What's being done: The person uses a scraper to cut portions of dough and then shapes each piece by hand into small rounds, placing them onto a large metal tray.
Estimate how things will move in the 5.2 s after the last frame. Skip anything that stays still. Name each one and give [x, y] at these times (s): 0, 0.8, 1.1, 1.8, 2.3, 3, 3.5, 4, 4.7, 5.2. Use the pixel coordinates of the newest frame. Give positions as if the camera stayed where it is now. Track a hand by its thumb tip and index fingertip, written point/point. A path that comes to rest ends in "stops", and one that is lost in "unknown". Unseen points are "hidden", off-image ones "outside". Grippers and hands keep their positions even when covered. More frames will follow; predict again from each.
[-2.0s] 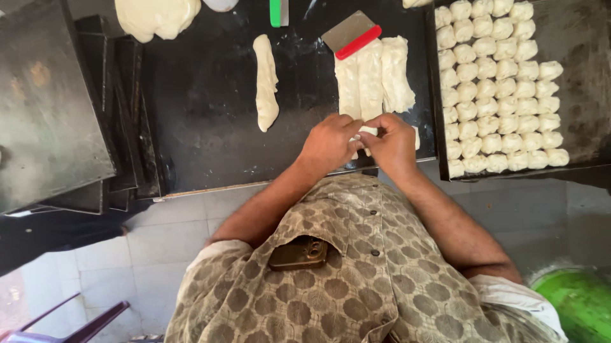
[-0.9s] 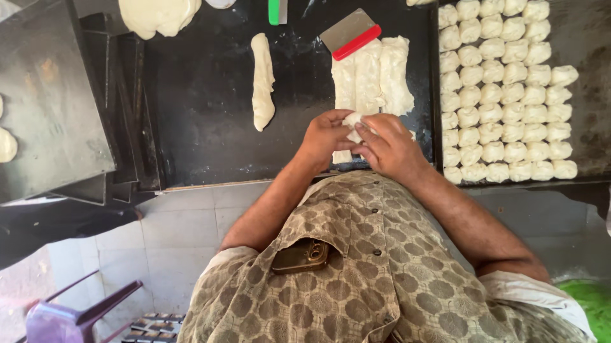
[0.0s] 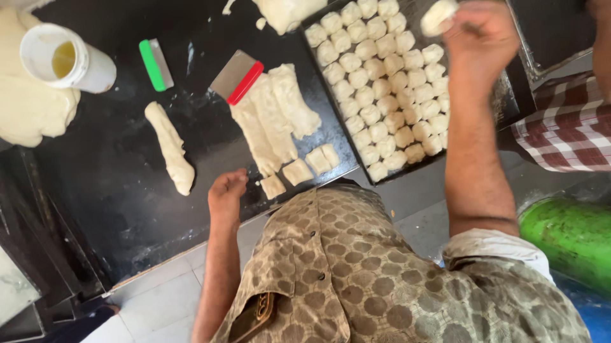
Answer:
small dough piece: [438, 18] [399, 34] stops
small dough piece: [272, 187] [249, 177] [244, 174] [241, 179] [242, 174] [243, 178] [243, 182] [252, 187] [238, 179] [251, 171]
left hand: [243, 179]/[242, 174] [239, 184]/[230, 181] [225, 189]/[218, 182] [219, 190]/[213, 183] [228, 188]/[220, 181] [234, 194]/[234, 181] [239, 192]/[231, 176] [237, 196]/[239, 183] [235, 196]/[214, 172] [244, 180]/[244, 166]
right hand: [443, 23]/[457, 17] [315, 115]/[312, 110] [252, 144]/[247, 139] [259, 149]/[258, 146] [269, 165]/[264, 157] [225, 197]/[222, 190] [238, 178]/[231, 172] [243, 216]/[246, 212] [235, 184]/[243, 176] [246, 192]/[237, 187]

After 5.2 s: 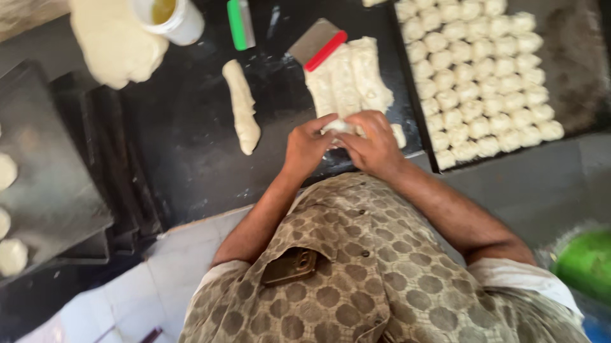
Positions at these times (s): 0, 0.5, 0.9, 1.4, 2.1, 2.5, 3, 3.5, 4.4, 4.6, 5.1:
small dough piece: [339, 128] [485, 54] outside [527, 2] stops
small dough piece: [351, 149] [351, 149] [351, 149] [351, 149] [350, 140] [335, 133] [339, 127] [322, 125] [347, 125] [349, 121] [477, 39]
left hand: [331, 135]/[333, 122] [318, 126]/[320, 117] [328, 136]/[329, 131] [321, 127]/[321, 119] [337, 145]/[338, 131] [325, 133]/[328, 118] [336, 135]/[325, 112] [321, 128]/[315, 133] [337, 125]/[341, 114] [346, 126]/[349, 113] [327, 120]/[327, 114]
right hand: [341, 142]/[338, 133] [486, 58]/[507, 38] outside [410, 98]/[410, 100] [347, 135]/[349, 128] [334, 148]/[330, 138] [343, 130]/[341, 117] [369, 192]/[372, 188] [348, 148]/[344, 128] [356, 134]/[358, 125] [478, 47]/[500, 28]

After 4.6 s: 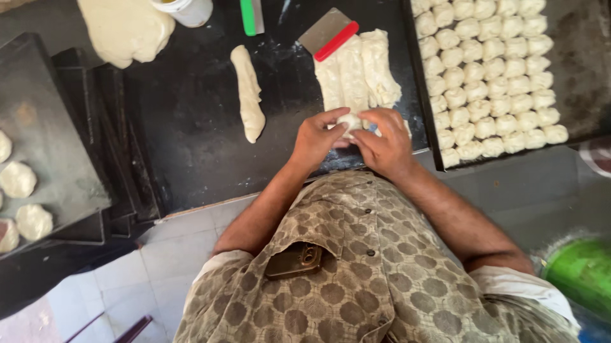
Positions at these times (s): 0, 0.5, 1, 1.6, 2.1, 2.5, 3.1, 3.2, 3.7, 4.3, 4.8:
small dough piece: [348, 124] [485, 44] outside outside outside stops
small dough piece: [389, 138] [389, 138] [389, 138] [390, 139] [352, 140] [324, 132] [344, 137] [341, 131] [342, 129] [336, 133] [357, 127]
left hand: [345, 129]/[348, 116] [326, 122]/[326, 116] [330, 126]/[329, 121] [333, 128]/[332, 122] [345, 145]/[344, 133] [331, 135]/[327, 127] [345, 134]/[341, 128] [342, 133]/[342, 121] [346, 139]/[333, 109] [342, 147]/[338, 116] [352, 130]/[352, 117]
right hand: [355, 137]/[356, 129] [480, 55]/[503, 36] outside [405, 139]/[398, 133] [370, 130]/[366, 109] [376, 120]/[372, 117] [347, 143]/[349, 126] [348, 146]/[343, 134] [352, 132]/[348, 121] [376, 114]/[372, 106] [357, 148]/[357, 137]

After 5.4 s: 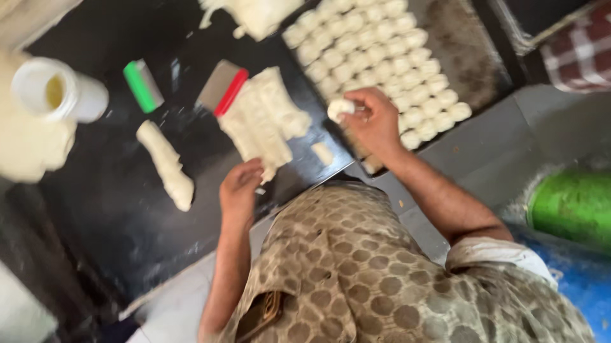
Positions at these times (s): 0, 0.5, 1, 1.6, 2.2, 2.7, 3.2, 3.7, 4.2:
small dough piece: [340, 110] [528, 60] [459, 90] stops
small dough piece: [323, 152] [323, 152] [323, 152] [273, 177] [261, 172] [265, 171] [270, 176] [270, 166] [266, 166]
left hand: [259, 176]/[258, 164] [250, 173]/[250, 168] [269, 165]/[268, 157] [264, 183]/[260, 171] [256, 173]/[247, 170] [259, 176]/[251, 170] [262, 181]/[259, 168] [267, 174]/[263, 159] [256, 177]/[255, 168]
right hand: [341, 114]/[345, 98] [535, 56]/[547, 58] [401, 103]/[393, 98] [279, 162]/[270, 158] [291, 131]/[287, 129] [282, 181]/[275, 169] [263, 177]/[261, 169] [270, 166]/[263, 158] [277, 208]/[280, 202]

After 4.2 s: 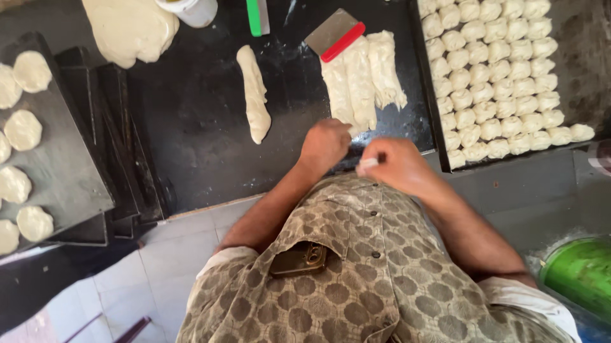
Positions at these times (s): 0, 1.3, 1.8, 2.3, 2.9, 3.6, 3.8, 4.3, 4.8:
red-handled metal dough scraper: [335, 35] [335, 35] [335, 35] [335, 35] [335, 35] [296, 50] [309, 68] [375, 60] [375, 60]
small dough piece: [349, 132] [369, 132] [403, 137] outside [581, 153] stops
long dough strip: [339, 92] [339, 92] [339, 92] [339, 92] [339, 92] [339, 92] [339, 92] [300, 128] [379, 137]
left hand: [348, 135]/[351, 127] [366, 124]/[372, 115] [379, 140]/[389, 131] [353, 127]/[355, 123] [332, 136]/[333, 128] [239, 193]/[240, 187] [230, 211]/[231, 205] [265, 166]/[265, 158] [350, 167]/[354, 144]
right hand: [365, 171]/[369, 166] [384, 146]/[387, 131] [420, 143]/[432, 125] outside [435, 122]/[447, 103] [312, 42]/[314, 24] [311, 34]/[312, 25] [296, 101]/[297, 88] [399, 138]/[412, 99]

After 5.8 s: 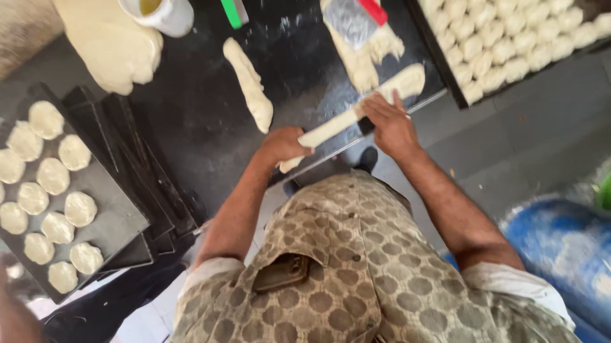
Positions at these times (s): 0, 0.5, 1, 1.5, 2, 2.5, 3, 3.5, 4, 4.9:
red-handled metal dough scraper: [355, 17] [355, 17] [355, 17] [355, 17] outside [324, 115] [357, 108] [366, 100] [368, 102] outside
long dough strip: [351, 115] [369, 81] [382, 71] [393, 78] [318, 87] stops
small dough piece: hidden hidden hidden hidden hidden hidden [204, 129] [204, 129] [204, 129] [225, 172]
left hand: [311, 154]/[303, 142] [317, 129]/[313, 115] [314, 122]/[310, 110] [289, 129]/[286, 118] [244, 156]/[238, 150] [247, 140]/[241, 133] [267, 144]/[262, 137] [269, 142]/[264, 135] [264, 145]/[260, 138] [247, 167]/[227, 161]
right hand: [383, 124]/[366, 109] [362, 122]/[346, 105] [348, 128]/[327, 115] [326, 139]/[303, 130] outside [301, 114]/[290, 82] [338, 108]/[334, 80] [360, 94]/[354, 68] [363, 91]/[356, 73] outside

